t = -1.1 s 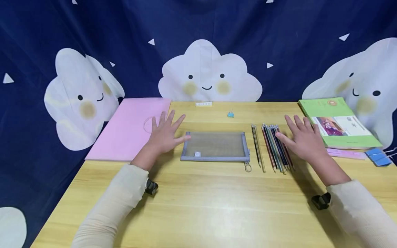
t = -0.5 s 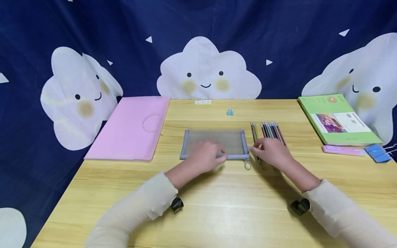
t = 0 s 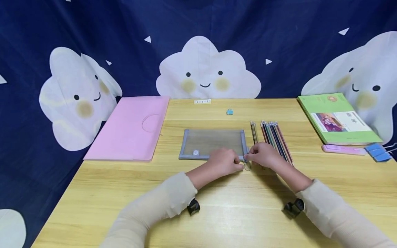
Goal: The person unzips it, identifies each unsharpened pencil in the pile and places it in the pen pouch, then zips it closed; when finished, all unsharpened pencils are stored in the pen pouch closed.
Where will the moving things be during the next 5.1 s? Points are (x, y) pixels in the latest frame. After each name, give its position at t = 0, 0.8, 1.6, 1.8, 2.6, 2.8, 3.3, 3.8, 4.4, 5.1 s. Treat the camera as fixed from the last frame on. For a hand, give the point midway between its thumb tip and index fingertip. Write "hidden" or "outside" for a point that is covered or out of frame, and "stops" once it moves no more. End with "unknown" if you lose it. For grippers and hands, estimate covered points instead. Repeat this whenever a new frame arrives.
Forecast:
yellow unsharpened pencil: hidden hidden hidden hidden hidden hidden (282, 145) (282, 145) (283, 145) (275, 116)
left hand: (239, 170) (220, 164) (167, 157) (169, 157) (191, 151) (191, 152) (196, 150) (197, 150) (199, 150) (204, 149)
right hand: (248, 159) (245, 157) (251, 153) (251, 153) (255, 142) (274, 127) (288, 132) (282, 137) (281, 138) (274, 115)

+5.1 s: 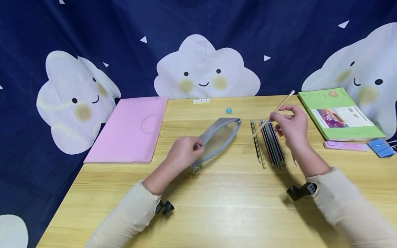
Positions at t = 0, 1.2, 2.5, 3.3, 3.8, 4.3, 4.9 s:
yellow unsharpened pencil: hidden hidden (275, 144) (276, 119) (237, 132) hidden hidden
left hand: (202, 149) (210, 146) (209, 146) (209, 145) (212, 146) (213, 147) (211, 145)
right hand: (273, 113) (254, 123) (273, 138) (277, 113) (244, 127) (223, 140) (266, 121)

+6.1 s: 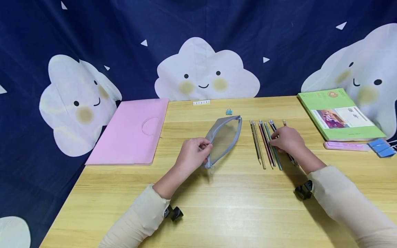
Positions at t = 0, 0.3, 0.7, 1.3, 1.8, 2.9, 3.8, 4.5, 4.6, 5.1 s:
light blue unsharpened pencil: (274, 146) (275, 145) (271, 116) (232, 138) hidden hidden hidden hidden hidden hidden
black unsharpened pencil: (269, 144) (269, 144) (269, 144) (269, 144) (269, 144) (269, 144) (272, 145) (261, 118) (253, 122) (227, 135)
right hand: (271, 141) (272, 137) (272, 115) (232, 139) (232, 137) (269, 137) (269, 140) (261, 119) (254, 123) (226, 141)

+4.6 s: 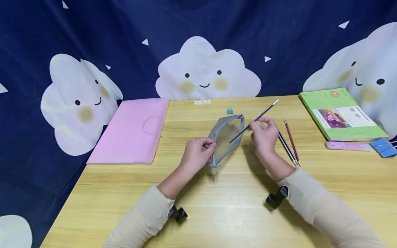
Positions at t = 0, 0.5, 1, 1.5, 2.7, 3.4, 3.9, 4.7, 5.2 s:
black unsharpened pencil: (254, 121) (228, 135) (221, 135) (222, 135) (222, 136) (222, 136) (224, 136) (222, 136) hidden
yellow unsharpened pencil: (261, 144) (261, 144) (261, 144) (261, 144) (263, 146) (257, 119) (228, 139) (224, 140) hidden
right hand: (255, 122) (227, 141) (251, 129) (264, 129) (261, 144) (259, 119) (228, 142) (221, 172) (225, 159)

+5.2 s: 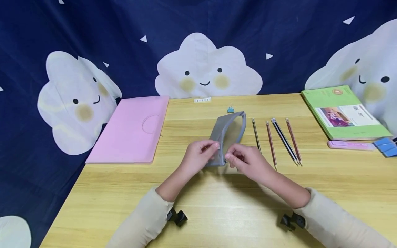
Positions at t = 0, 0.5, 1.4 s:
left hand: (219, 146) (222, 164) (186, 152)
right hand: (226, 159) (226, 154) (263, 137)

